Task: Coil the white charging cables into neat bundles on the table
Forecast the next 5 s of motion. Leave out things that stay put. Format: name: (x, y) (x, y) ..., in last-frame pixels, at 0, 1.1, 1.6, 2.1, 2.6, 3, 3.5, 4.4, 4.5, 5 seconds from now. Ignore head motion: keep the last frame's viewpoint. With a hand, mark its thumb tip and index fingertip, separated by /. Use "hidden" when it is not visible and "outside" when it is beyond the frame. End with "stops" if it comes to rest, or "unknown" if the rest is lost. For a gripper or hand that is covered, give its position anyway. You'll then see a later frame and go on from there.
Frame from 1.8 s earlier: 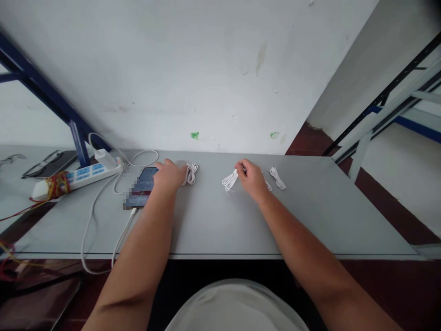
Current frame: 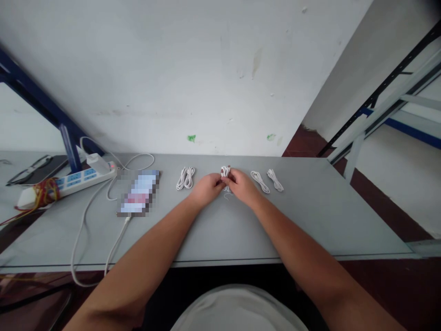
white charging cable: (225, 177) (229, 171) (220, 166) (224, 167) (233, 174) (234, 175) (231, 172) stops
small white twist tie: (228, 196) hidden (230, 193) (237, 171) (231, 172) (226, 174) hidden hidden hidden hidden
left hand: (225, 184)/(224, 188) (229, 183)/(228, 183) (222, 176)/(221, 177) (225, 179)/(224, 179) (232, 188)/(234, 186) (231, 188)/(235, 187) (230, 184)/(234, 186) (227, 183)/(226, 183) stops
right hand: (223, 178)/(224, 179) (229, 170)/(231, 178) (230, 194)/(232, 195) (239, 169)/(238, 174) (231, 173)/(236, 179) (229, 174)/(232, 180) (229, 175)/(232, 181) (223, 172)/(230, 181) (223, 172)/(231, 180) (227, 173)/(229, 179)

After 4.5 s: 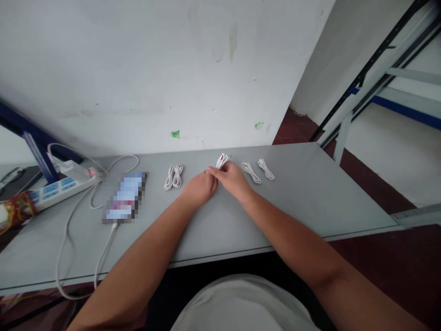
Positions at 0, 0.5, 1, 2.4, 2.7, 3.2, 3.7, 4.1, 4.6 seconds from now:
white charging cable: (220, 164) (218, 164) (214, 169) (211, 170) (211, 170) (205, 166) (205, 168) (208, 170) (210, 173)
left hand: (217, 179)/(216, 178) (216, 177)/(213, 180) (212, 168)/(217, 173) (213, 175)/(215, 169) (214, 175)/(214, 164) (207, 169)/(206, 158) (208, 169)/(207, 163) (210, 172)/(210, 165) (212, 175)/(214, 168)
right hand: (210, 167)/(220, 175) (214, 168)/(217, 173) (215, 170)/(214, 172) (214, 172)/(212, 168) (217, 172)/(216, 158) (208, 177)/(207, 171) (208, 178)/(205, 176) (214, 174)/(209, 171) (215, 175)/(213, 178)

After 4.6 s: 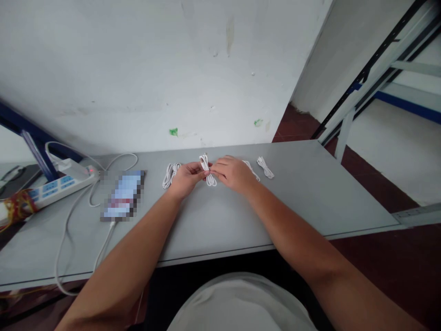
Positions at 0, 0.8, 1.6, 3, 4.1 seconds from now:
white charging cable: (207, 171) (210, 170) (209, 173) (171, 160) hidden
left hand: (210, 173)/(212, 166) (209, 173)/(212, 168) (212, 173)/(216, 168) (177, 166)/(175, 163) (191, 164)/(192, 156)
right hand: (213, 173)/(211, 176) (213, 173)/(217, 176) (215, 173)/(216, 178) (220, 169)/(223, 176) (235, 161)/(235, 163)

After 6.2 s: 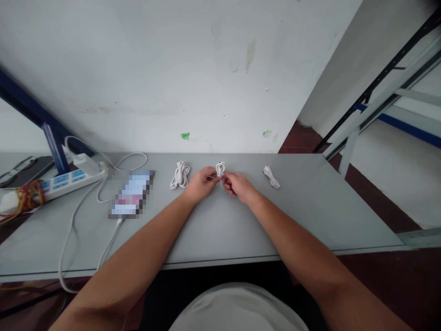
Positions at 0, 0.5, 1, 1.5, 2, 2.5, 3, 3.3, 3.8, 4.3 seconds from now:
left hand: (221, 178)/(223, 176) (221, 178)/(225, 177) (220, 176)/(221, 179) (223, 179)/(223, 182) (223, 178)/(224, 182) (224, 184)/(220, 185) (221, 180)/(220, 186) (219, 177)/(220, 183) stops

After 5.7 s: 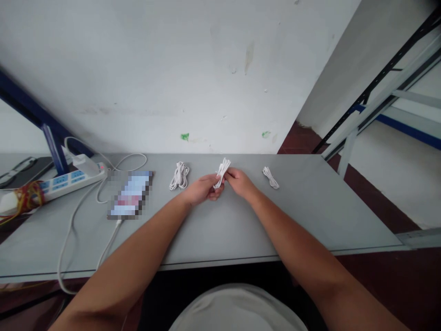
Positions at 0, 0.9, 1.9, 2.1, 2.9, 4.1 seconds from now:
white charging cable: (222, 173) (214, 168) (220, 175) (220, 174) (220, 171) (222, 174)
left hand: (222, 176)/(223, 184) (215, 170)/(218, 175) (216, 180)/(218, 181) (215, 179)/(214, 182) (206, 176)/(204, 178) (211, 189)/(211, 190)
right hand: (223, 173)/(223, 181) (240, 169)/(243, 170) (221, 177)/(223, 179) (224, 176)/(227, 178) (234, 174)/(235, 176) (234, 188)/(236, 190)

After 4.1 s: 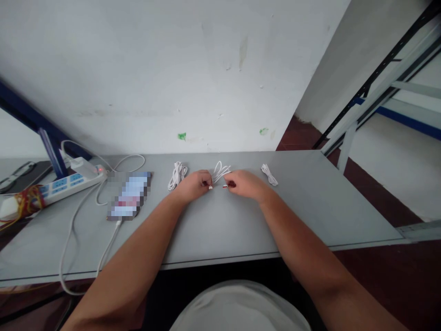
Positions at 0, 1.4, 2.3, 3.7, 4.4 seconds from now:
left hand: (210, 187)/(210, 189) (210, 181)/(209, 182) (214, 184)/(210, 187) (212, 176)/(208, 184) (220, 179)/(215, 183)
right hand: (233, 186)/(234, 188) (234, 180)/(237, 181) (226, 183)/(220, 183) (229, 182)/(230, 178) (228, 175)/(231, 178)

